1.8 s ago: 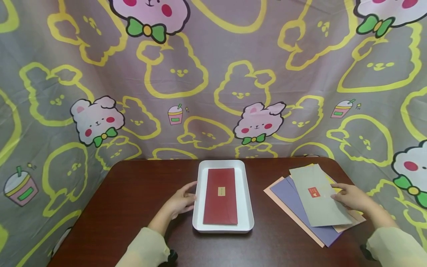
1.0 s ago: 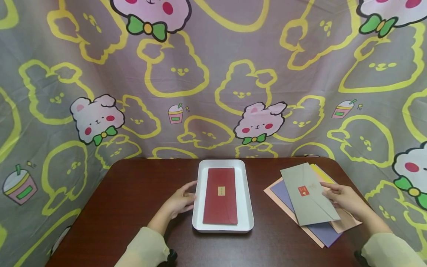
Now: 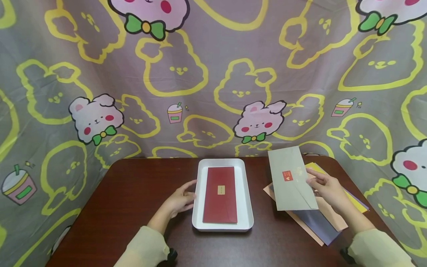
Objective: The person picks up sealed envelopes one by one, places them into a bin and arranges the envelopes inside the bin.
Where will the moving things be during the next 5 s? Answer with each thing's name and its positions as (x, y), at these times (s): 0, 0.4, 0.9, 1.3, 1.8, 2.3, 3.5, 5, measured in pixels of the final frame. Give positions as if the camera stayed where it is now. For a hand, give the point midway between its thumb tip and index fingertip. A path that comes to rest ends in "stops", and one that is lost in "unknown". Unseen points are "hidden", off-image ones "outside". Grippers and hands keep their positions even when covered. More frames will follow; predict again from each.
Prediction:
gray envelope with red seal: (292, 178) (283, 177) (269, 179) (255, 182) (237, 187) (229, 190) (222, 192) (220, 194)
right hand: (308, 175) (299, 174) (284, 176) (269, 178) (251, 182) (241, 185) (231, 192) (228, 197)

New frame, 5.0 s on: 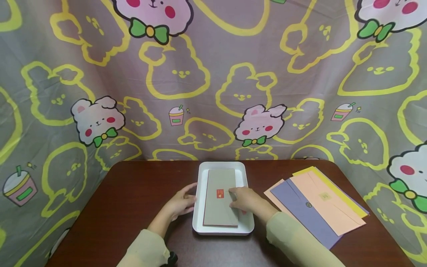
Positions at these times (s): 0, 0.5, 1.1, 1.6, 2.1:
right hand: (229, 200) (229, 198) (236, 187) (255, 182) (288, 181)

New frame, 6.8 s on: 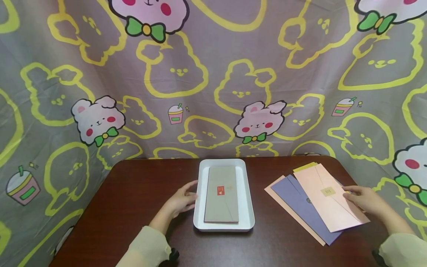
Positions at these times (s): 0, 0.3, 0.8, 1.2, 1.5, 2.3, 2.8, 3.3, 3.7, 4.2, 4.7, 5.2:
pink envelope with gold seal: (330, 196) (328, 196) (327, 195) (326, 194) (325, 194) (318, 189) (308, 186) (296, 184) (286, 185) (273, 182) (257, 182) (243, 185)
right hand: (345, 193) (343, 191) (341, 191) (341, 189) (340, 188) (333, 183) (322, 181) (309, 180) (298, 179) (286, 178) (270, 178) (256, 181)

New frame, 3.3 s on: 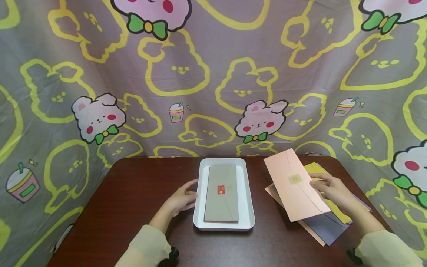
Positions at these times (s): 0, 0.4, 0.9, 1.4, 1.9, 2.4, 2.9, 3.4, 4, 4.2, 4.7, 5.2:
pink envelope with gold seal: (296, 184) (287, 184) (273, 182) (258, 181) (244, 184) (233, 185) (227, 186) (224, 188) (223, 192) stops
right hand: (310, 180) (299, 179) (286, 178) (270, 178) (257, 181) (244, 183) (239, 184) (234, 186) (233, 188) (233, 189) (233, 191) (234, 197)

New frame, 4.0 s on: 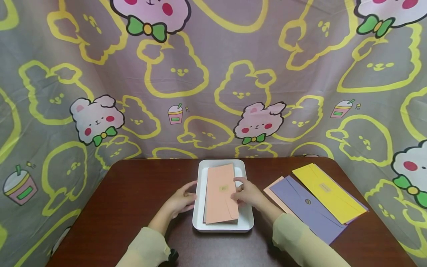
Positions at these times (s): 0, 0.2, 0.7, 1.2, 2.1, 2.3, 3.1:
right hand: (232, 189) (231, 191) (232, 192) (233, 198) (244, 181) (253, 178) (290, 173)

